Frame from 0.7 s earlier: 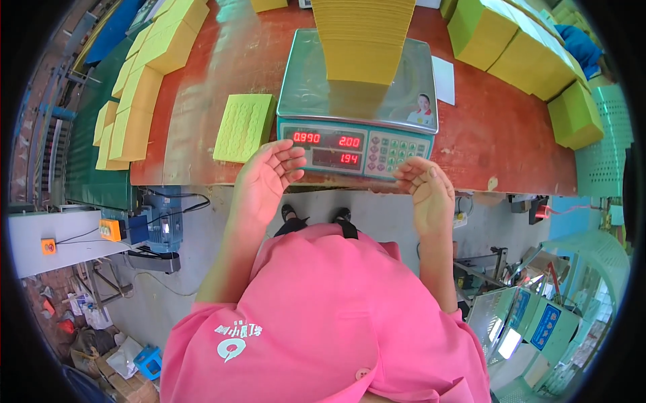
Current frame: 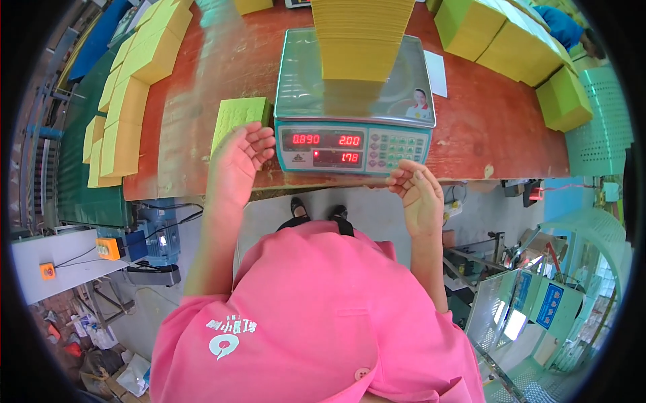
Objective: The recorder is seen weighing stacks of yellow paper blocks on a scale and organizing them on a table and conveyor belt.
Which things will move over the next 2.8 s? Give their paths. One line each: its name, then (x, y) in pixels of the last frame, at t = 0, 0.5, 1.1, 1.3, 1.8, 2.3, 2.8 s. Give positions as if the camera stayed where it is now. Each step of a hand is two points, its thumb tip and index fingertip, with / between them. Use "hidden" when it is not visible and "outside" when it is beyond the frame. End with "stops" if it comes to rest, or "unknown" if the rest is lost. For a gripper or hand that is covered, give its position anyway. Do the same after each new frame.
thin bundle of yellow paper sheets: (239, 121) (239, 121) (239, 121) (239, 121) (235, 136) (253, 157) outside
left hand: (241, 131)/(260, 126) (207, 110)/(214, 112) (235, 170)/(233, 162) (236, 168)/(233, 164) (240, 171)/(238, 169) (258, 198)/(252, 184) outside
right hand: (418, 171)/(403, 163) (402, 166)/(386, 156) (343, 169)/(328, 164) (329, 177)/(316, 173) (302, 186)/(289, 184) (275, 172)/(275, 164) outside

